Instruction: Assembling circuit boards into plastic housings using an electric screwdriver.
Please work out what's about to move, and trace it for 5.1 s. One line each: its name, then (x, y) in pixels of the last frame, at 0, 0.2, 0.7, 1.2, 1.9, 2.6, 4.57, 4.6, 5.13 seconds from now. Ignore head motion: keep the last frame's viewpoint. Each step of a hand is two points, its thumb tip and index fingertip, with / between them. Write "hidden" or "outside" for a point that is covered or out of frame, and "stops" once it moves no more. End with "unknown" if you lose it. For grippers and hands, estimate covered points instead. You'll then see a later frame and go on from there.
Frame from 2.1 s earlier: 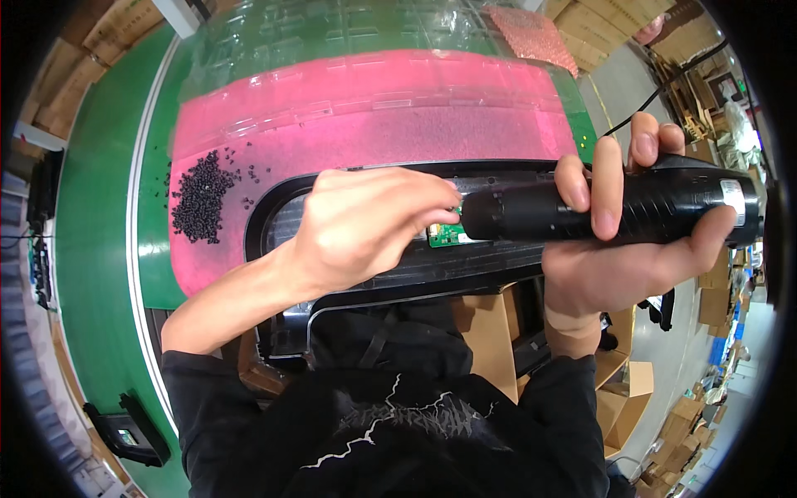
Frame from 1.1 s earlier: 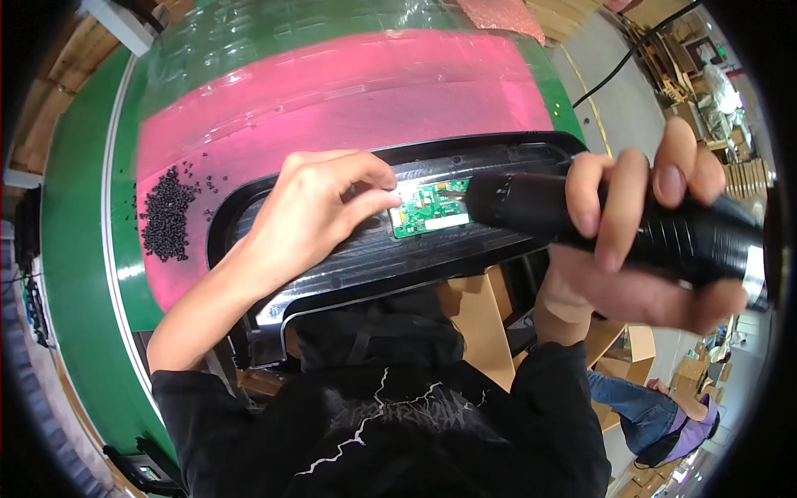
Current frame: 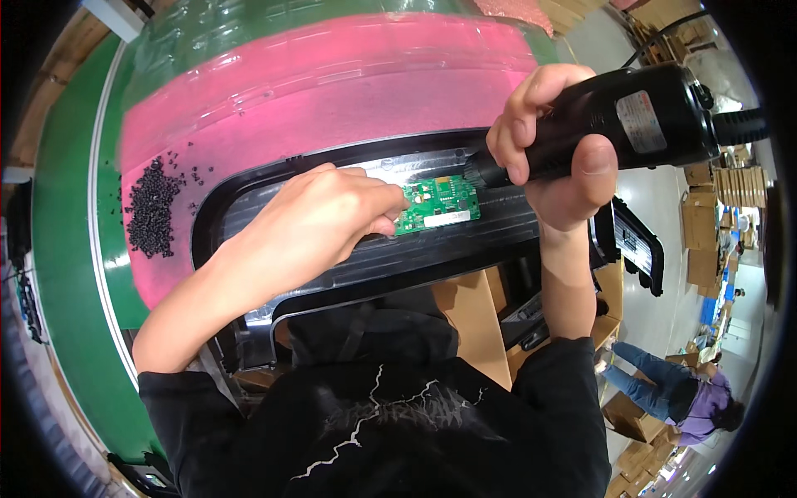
black electric screwdriver: (592, 127) (601, 143) (606, 218) (559, 152) (509, 129) (626, 207) (599, 268) (598, 265) (529, 155)
left hand: (390, 226)/(379, 214) (392, 223)/(384, 210) (404, 204)/(398, 188) (379, 174)/(381, 156) (388, 191)/(375, 178) (302, 138)/(310, 101) (406, 228)/(409, 194) (407, 229)/(413, 192) (326, 146)/(305, 70)
right hand: (607, 151)/(528, 89) (652, 175)/(565, 94) (718, 381)/(708, 181) (647, 187)/(514, 89) (583, 149)/(465, 80) (707, 280)/(628, 151) (703, 413)/(714, 258) (701, 407)/(705, 249) (450, 236)/(439, 161)

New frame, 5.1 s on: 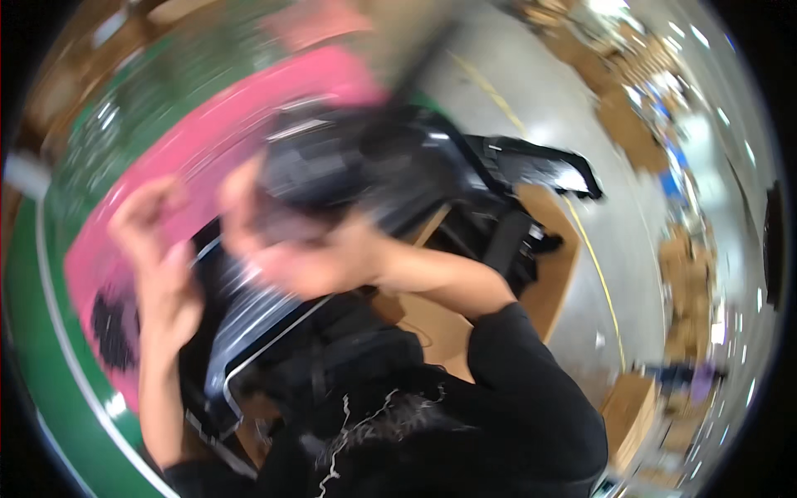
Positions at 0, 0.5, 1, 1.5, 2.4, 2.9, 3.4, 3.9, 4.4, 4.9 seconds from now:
black electric screwdriver: (311, 168) (133, 213) (312, 84) stops
black plastic housing: (342, 212) (342, 212) (308, 236) (165, 422) (109, 465) outside stops
green circuit board: (303, 235) (303, 235) (276, 244) hidden hidden outside stops
black plastic housing: (536, 164) (536, 164) (536, 164) (519, 161) (534, 197) (395, 204) (310, 249) (329, 273) (317, 271) (300, 241)
green circuit board: hidden hidden hidden hidden hidden hidden hidden (160, 50) (107, 88) (179, 216)
left hand: (172, 250)/(147, 197) (162, 263)/(153, 225) (148, 300)/(138, 270) (97, 433)/(72, 435) unknown
right hand: (231, 277)/(218, 226) (166, 295)/(166, 250) (319, 41)/(334, 58) (532, 150)/(558, 158) (555, 186)/(548, 181) (473, 209)/(452, 193) (232, 173)/(226, 168) (173, 48)/(159, 38) (117, 85)/(111, 81) (222, 217)/(162, 132)

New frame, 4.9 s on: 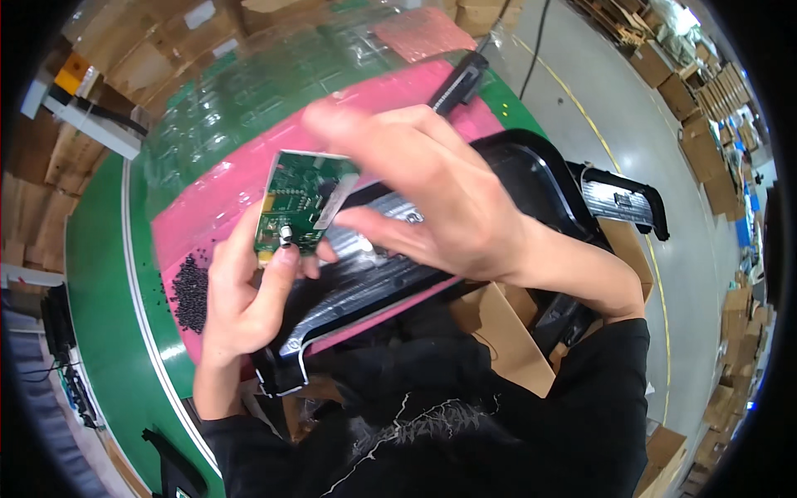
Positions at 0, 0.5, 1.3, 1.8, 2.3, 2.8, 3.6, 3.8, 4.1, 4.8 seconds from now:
black electric screwdriver: (456, 87) (456, 87) (456, 87) (456, 87) (382, 97) (403, 120) (485, 162) (488, 170) (478, 131) (450, 113)
green circuit board: (303, 203) (411, 205) (414, 231) (407, 216) (407, 216) (407, 216) (407, 216) (407, 216) (407, 216) (405, 210)
left hand: (292, 247)/(306, 199) (364, 251)/(365, 191) (376, 267)/(368, 221) (219, 247)/(211, 231) (238, 260)/(235, 242) (255, 230)/(254, 216) (326, 213)/(329, 201) (339, 209)/(341, 198) (354, 215)/(359, 204) (350, 227)/(379, 209)
right hand: (358, 214)/(323, 127) (456, 226)/(457, 169) (451, 239)/(443, 195) (503, 89)/(501, 77) (390, 63)/(384, 64) (463, 35)/(390, 40) (555, 160)/(478, 56) (546, 175)/(465, 78) (507, 111)/(441, 88) (449, 98)/(421, 108)

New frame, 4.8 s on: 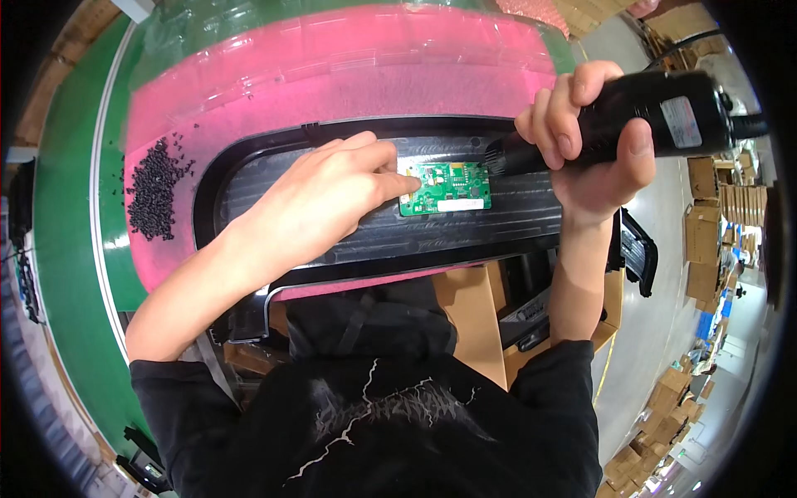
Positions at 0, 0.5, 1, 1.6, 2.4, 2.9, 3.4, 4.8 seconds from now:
black electric screwdriver: (610, 124) (603, 204) (612, 269) (583, 144) (626, 271) (610, 280) (563, 280) (646, 251)
green circuit board: (445, 188) (434, 200) stops
left hand: (360, 193)/(410, 178) (378, 186)/(410, 168) (384, 190)/(401, 172) (371, 164)/(345, 172) (393, 230)/(383, 203) (368, 173)/(371, 164) (377, 192)/(367, 172) (331, 215)/(332, 180)
right hand: (654, 131)/(575, 88) (727, 306)/(686, 162) (696, 456)/(750, 286) (672, 201)/(503, 74) unknown

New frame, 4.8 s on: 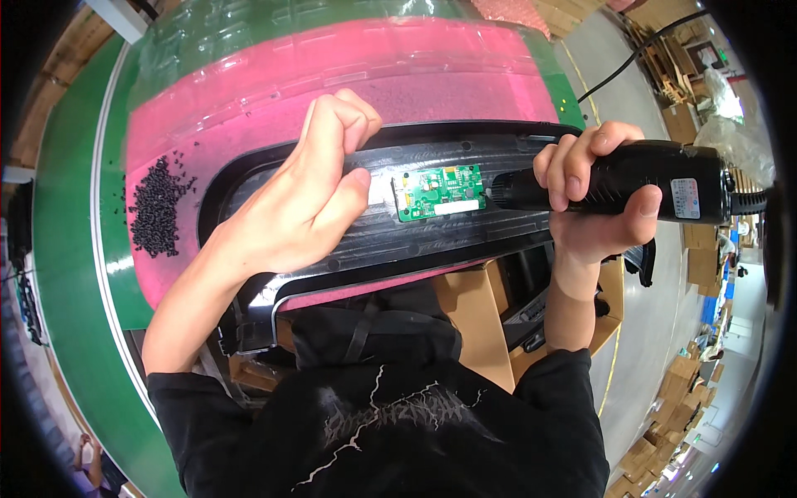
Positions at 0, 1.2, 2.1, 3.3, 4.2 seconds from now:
black electric screwdriver: (613, 183) (513, 66) stops
black plastic housing: (405, 205) (421, 178) (58, 250) (72, 357) (72, 357)
green circuit board: (440, 193) (386, 181) hidden (76, 361) (76, 361)
black plastic housing: (640, 259) (640, 259) (630, 244) (366, 219) (348, 210)
left hand: (357, 180)/(360, 146) (217, 168)/(224, 137) (60, 325)/(62, 318) (314, 164)/(312, 145) (342, 140)/(333, 132)
right hand: (670, 197)/(595, 136) (661, 164)/(674, 170) (616, 255)/(613, 258) (388, 29)/(390, 21) outside

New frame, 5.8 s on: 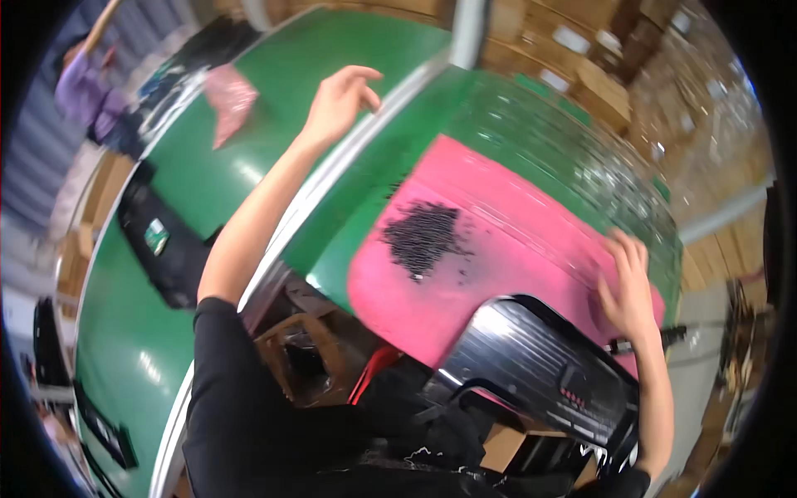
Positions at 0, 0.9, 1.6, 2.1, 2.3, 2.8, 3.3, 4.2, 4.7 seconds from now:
green circuit board: (554, 100) (554, 100) (632, 132) (725, 243) (721, 303) (646, 391) (580, 383) (570, 381) (570, 381)
pink bubble wrap bag: (229, 100) (239, 103) (235, 103) (249, 135) (249, 135) (249, 135) (249, 135) (249, 135) hidden
left hand: (365, 85)/(378, 80) (280, 138)/(273, 125) (260, 140)/(263, 129) (527, 181)/(538, 138) (675, 309)/(690, 274) (608, 366)/(633, 337) (540, 377)/(567, 352) (555, 298)/(568, 280) (455, 251)/(477, 237)
right hand: (610, 279)/(610, 244) (596, 148)/(602, 129) (584, 125)/(584, 119) (674, 188)/(676, 155) (713, 288)/(732, 251) (620, 405)/(658, 377) (572, 407)/(597, 383) (608, 402)/(636, 378) (651, 331)/(650, 330)

